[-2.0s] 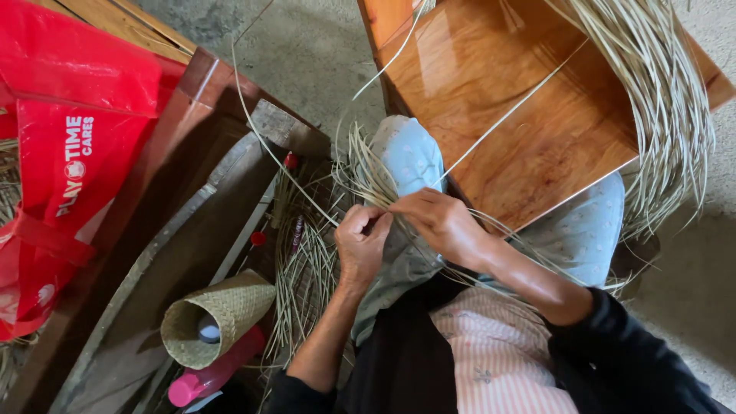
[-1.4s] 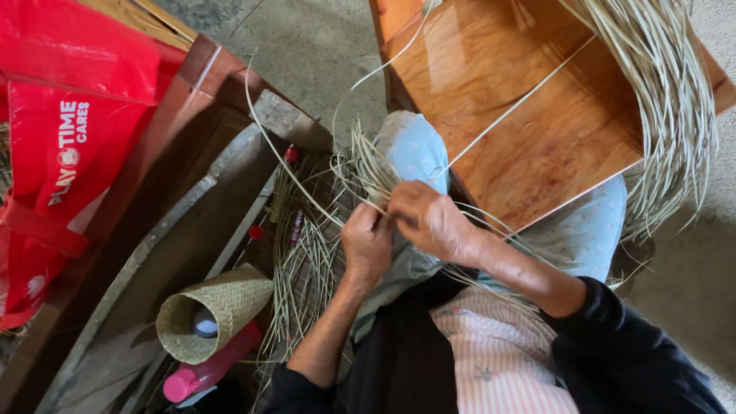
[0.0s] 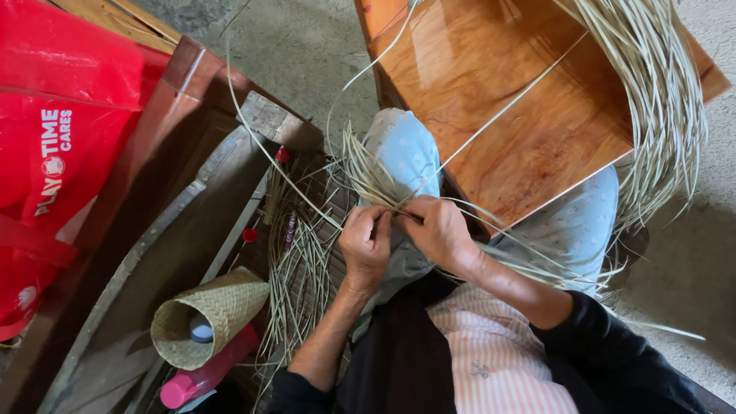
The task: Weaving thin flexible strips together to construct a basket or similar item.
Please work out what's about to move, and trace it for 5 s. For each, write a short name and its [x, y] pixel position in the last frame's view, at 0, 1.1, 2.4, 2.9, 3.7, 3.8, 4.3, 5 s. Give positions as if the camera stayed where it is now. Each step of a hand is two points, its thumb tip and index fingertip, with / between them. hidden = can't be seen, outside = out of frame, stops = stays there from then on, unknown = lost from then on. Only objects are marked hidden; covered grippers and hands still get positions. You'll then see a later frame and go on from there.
right hand: [401, 219]/[403, 217] [409, 224]/[405, 220] [395, 206]/[394, 205] [382, 227]/[396, 221] [405, 226]/[412, 222] [404, 228]/[410, 222] [406, 225]/[410, 220] [396, 227]/[399, 235]

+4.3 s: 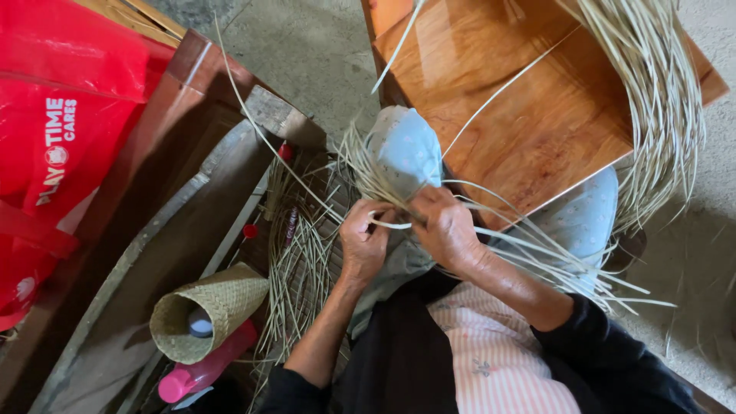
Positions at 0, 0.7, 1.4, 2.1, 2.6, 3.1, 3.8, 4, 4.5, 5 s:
left hand: [396, 208]/[393, 207] [397, 215]/[391, 215] [396, 220]/[389, 221] [395, 202]/[392, 198] stops
right hand: [408, 221]/[412, 216] [399, 222]/[401, 230] [393, 234]/[404, 225] [403, 224]/[416, 225] [401, 216]/[418, 214] [401, 207]/[397, 209] [412, 225]/[414, 221] [483, 209]/[476, 190] [402, 295]/[417, 287] [414, 240]/[402, 225]

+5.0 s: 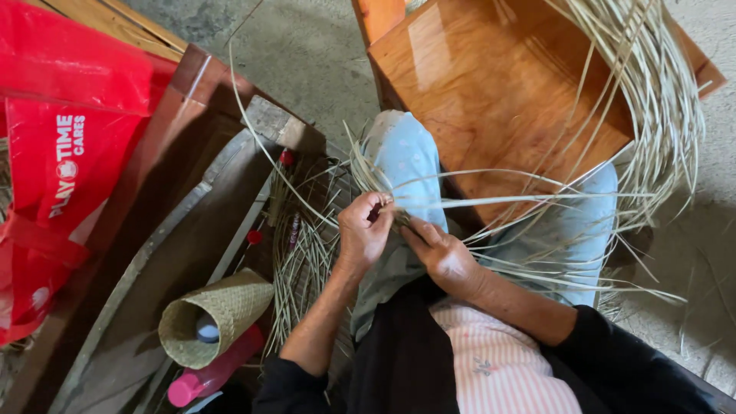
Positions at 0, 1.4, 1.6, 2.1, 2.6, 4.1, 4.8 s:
pair of long pale strips: hidden hidden hidden [646, 30] [465, 195] [400, 222] [435, 204]
left hand: [394, 203]/[389, 207] [396, 210]/[382, 216] [383, 209]/[378, 214] [351, 213]/[356, 216] [428, 232]/[457, 230] [307, 142]/[308, 148] [432, 214]/[431, 206]
right hand: [412, 243]/[399, 229] [582, 251]/[586, 257] [598, 124]/[600, 119] [619, 39]/[616, 44] [467, 217]/[449, 220] [634, 335]/[618, 338] [434, 204]/[443, 198]

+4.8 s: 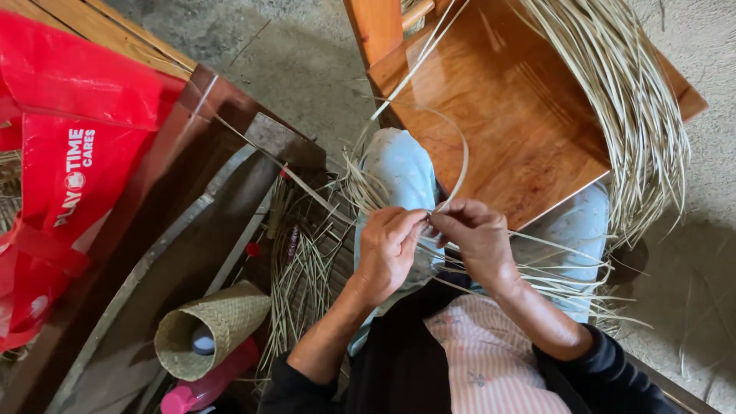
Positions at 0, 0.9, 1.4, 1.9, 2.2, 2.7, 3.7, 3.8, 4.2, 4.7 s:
partly woven bunch of pale strips: [379, 205] [379, 205] [379, 205] [383, 213] [390, 224] [391, 223] [385, 219] [387, 221] [388, 223] [385, 231]
pair of long pale strips: [430, 214] [404, 230] [418, 230] [406, 228] [400, 228] [399, 223] [371, 221] [376, 221] [384, 226] [383, 235]
left hand: [427, 224]/[426, 216] [370, 222]/[369, 225] [406, 236]/[414, 223] [406, 232]/[406, 231] [378, 230]/[374, 233] [378, 224]/[385, 213] [368, 219]/[368, 223] [375, 218]/[374, 220] [379, 222]/[377, 222] [374, 230]/[375, 232]
right hand: [430, 215]/[439, 209] [447, 247]/[444, 248] [427, 238]/[426, 241] [413, 234]/[421, 241] [427, 247]/[424, 250] [414, 225]/[407, 222] [478, 163]/[474, 157] [445, 203]/[436, 193] [394, 238]/[407, 240] [392, 243]/[392, 246]

